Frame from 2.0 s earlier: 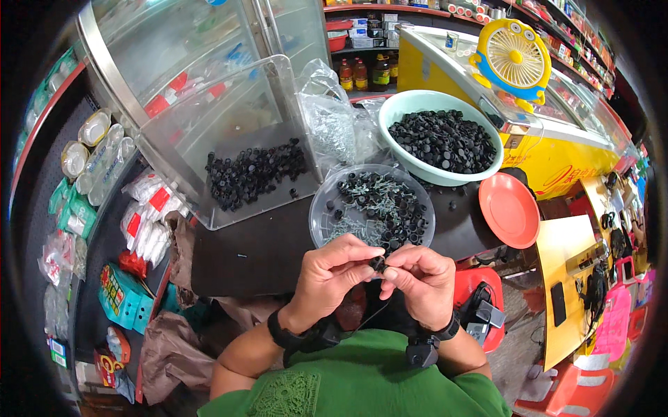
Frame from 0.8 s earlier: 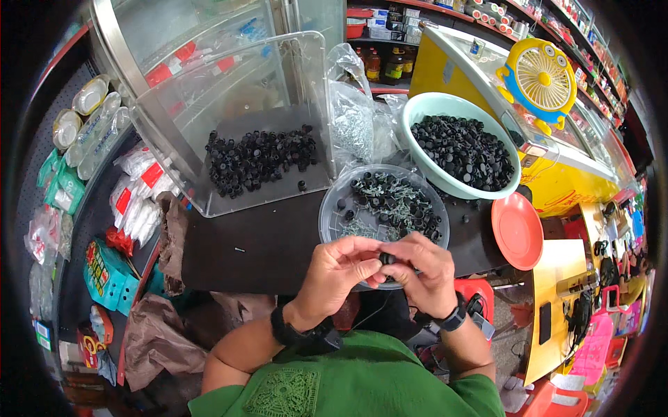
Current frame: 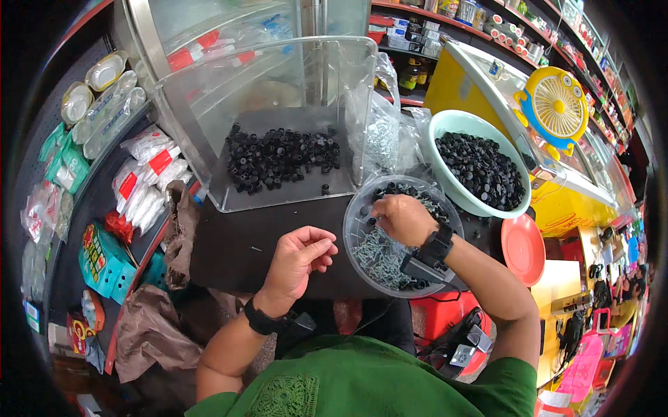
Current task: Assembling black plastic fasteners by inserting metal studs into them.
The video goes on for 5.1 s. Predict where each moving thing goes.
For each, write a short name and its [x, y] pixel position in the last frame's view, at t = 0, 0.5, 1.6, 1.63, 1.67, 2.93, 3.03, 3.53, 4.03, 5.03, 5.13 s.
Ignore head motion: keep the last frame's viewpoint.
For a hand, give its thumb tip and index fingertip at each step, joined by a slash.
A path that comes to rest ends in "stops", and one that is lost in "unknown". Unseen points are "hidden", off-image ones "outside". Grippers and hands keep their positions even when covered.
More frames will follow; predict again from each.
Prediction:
small black plastic insert: hidden hidden hidden hidden hidden hidden hidden [373, 243] [395, 267] [407, 278] [412, 275]
metal stud: hidden hidden [409, 242] [410, 243] [410, 243] [423, 255] [423, 255] [412, 258] [402, 268] [408, 277] [412, 273]
left hand: [326, 240]/[330, 239] [321, 202]/[315, 186] [312, 190]/[320, 183] [309, 192]/[317, 185] [308, 193]/[316, 185] [317, 193]/[315, 184] [317, 188]/[315, 181] [377, 248]/[376, 238] [394, 270]/[398, 260] [408, 288]/[411, 267] [409, 284]/[413, 257]
right hand: [381, 222]/[381, 216] [385, 239]/[387, 231] [416, 245]/[415, 242] [418, 247]/[416, 243] [418, 247]/[417, 243] [427, 256]/[426, 254] [426, 257]/[425, 255] [415, 259]/[415, 255] [407, 270]/[413, 267] [417, 277]/[408, 264] [424, 272]/[416, 259]

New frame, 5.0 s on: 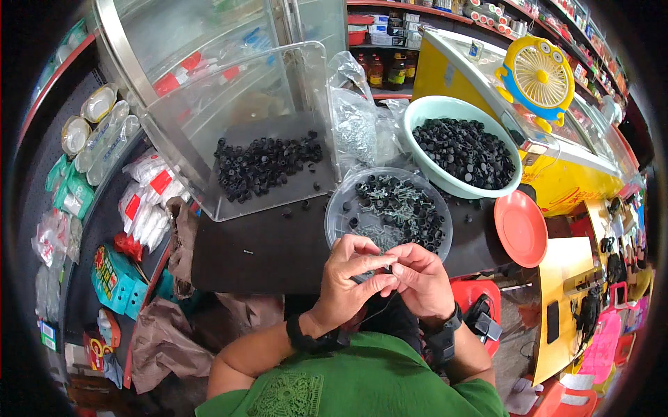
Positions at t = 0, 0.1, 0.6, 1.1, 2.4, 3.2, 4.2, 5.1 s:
small black plastic insert: [388, 268] [393, 265] [418, 238] [393, 236] [389, 260] [400, 259] [394, 259] hidden
metal stud: [389, 267] [393, 262] [419, 237] [395, 235] hidden hidden hidden hidden
black plastic fastener cap: [353, 222] [353, 222] [369, 231] [384, 239] [377, 254] [396, 256] [393, 259] hidden
left hand: [391, 278]/[392, 256] [391, 274]/[391, 246] [350, 225]/[349, 220] [377, 243]/[384, 232] [369, 259]/[381, 244] [390, 264]/[400, 247] [386, 265]/[398, 252] [284, 228]/[288, 225]
right hand: [398, 266]/[390, 254] [406, 261]/[397, 248] [429, 239]/[426, 231] [401, 237]/[396, 229] [395, 266]/[396, 255] [405, 268]/[408, 258] [395, 267]/[403, 256] [434, 178]/[429, 182]

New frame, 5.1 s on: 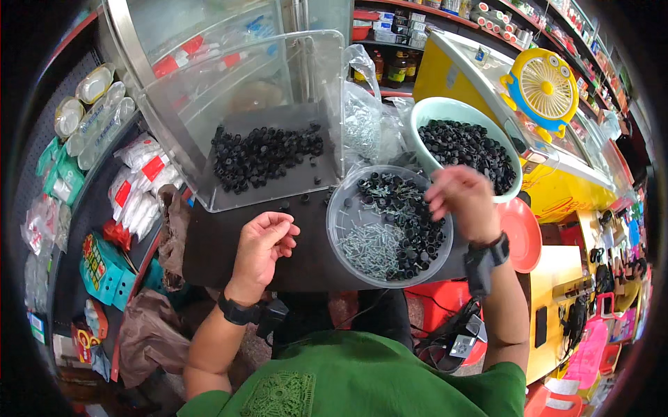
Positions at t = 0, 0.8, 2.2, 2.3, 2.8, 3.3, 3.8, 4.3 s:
small black plastic insert: hidden hidden [375, 245] [377, 247] [383, 245] [424, 224] [432, 228] [402, 244]
metal stud: hidden hidden [383, 243] [383, 244] [385, 242] [425, 222] [433, 226] [403, 243]
left hand: [285, 222]/[289, 219] [291, 198]/[291, 194] [371, 251]/[376, 238] [372, 253]/[377, 240] [376, 249]/[375, 240] [344, 221]/[346, 215] [350, 203]/[351, 198] [382, 240]/[389, 233]
right hand: [442, 181]/[436, 184] [391, 238]/[389, 229] [387, 242]/[387, 237] [389, 242]/[388, 238] [387, 253]/[387, 240] [429, 226]/[425, 222] [437, 229]/[432, 221] [408, 250]/[403, 238]

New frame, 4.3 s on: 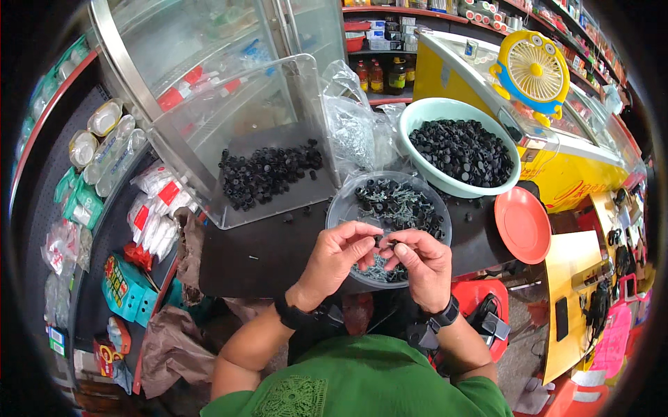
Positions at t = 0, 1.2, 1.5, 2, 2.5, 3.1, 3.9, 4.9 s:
small black plastic insert: [391, 244] [391, 264] [390, 265] [395, 264] [393, 264] [400, 263] [389, 261] [391, 245]
black plastic fastener cap: [377, 241] [380, 259] [382, 261] [387, 261] [388, 261] [397, 262] [387, 260] [390, 245]
left hand: [373, 242]/[379, 235] [375, 265]/[386, 252] [377, 267]/[388, 251] [382, 268]/[391, 252] [382, 267]/[393, 252] [390, 267]/[401, 253] [381, 263]/[392, 250] [379, 247]/[391, 242]
right hand: [398, 249]/[392, 238] [395, 272]/[396, 260] [395, 272]/[395, 262] [400, 272]/[400, 260] [401, 271]/[400, 260] [405, 270]/[407, 262] [393, 266]/[395, 262] [398, 240]/[391, 227]

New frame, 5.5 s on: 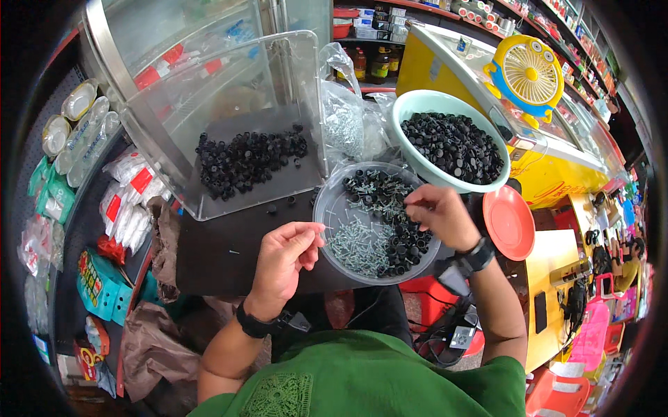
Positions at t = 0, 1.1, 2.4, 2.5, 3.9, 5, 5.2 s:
small black plastic piece: hidden hidden hidden hidden hidden [290, 201] [297, 166]
left hand: [310, 230]/[322, 228] [313, 251]/[320, 248] [341, 231]/[348, 218] [340, 229]/[348, 216] [329, 222]/[349, 206] [291, 209]/[289, 197] [294, 172]/[292, 161]
right hand: [415, 203]/[412, 199] [383, 237]/[375, 223] [408, 216]/[398, 207] [413, 219]/[404, 208] [400, 240]/[392, 235] [396, 236]/[393, 224] [402, 236]/[400, 223]

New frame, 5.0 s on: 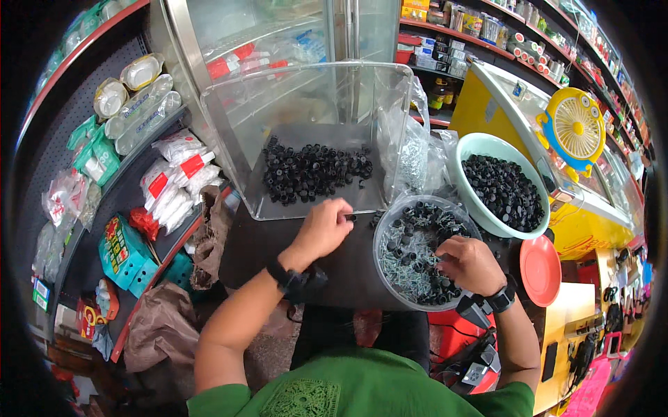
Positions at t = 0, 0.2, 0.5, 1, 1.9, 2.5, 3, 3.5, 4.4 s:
small black plastic piece: [350, 218] [360, 186] hidden hidden hidden hidden hidden hidden hidden
small black plastic insert: hidden hidden hidden hidden [407, 258] [418, 257] [423, 259] [426, 267] [433, 279]
metal stud: hidden hidden hidden hidden [431, 244] [435, 245] [437, 254] [432, 267] [435, 278]
left hand: [349, 226]/[349, 214] [356, 191]/[355, 180] [360, 182]/[357, 182] [366, 211]/[371, 203] [404, 262]/[412, 249] [412, 260]/[419, 250] [417, 261]/[424, 250] [420, 272]/[427, 260] [429, 284]/[434, 273]
right hand: [443, 267]/[443, 256] [450, 268]/[450, 256] [461, 273]/[460, 263] [442, 265]/[438, 261] [436, 245]/[432, 244] [441, 242]/[438, 242] [444, 257]/[439, 254] [434, 272]/[438, 262] [457, 270]/[449, 265]

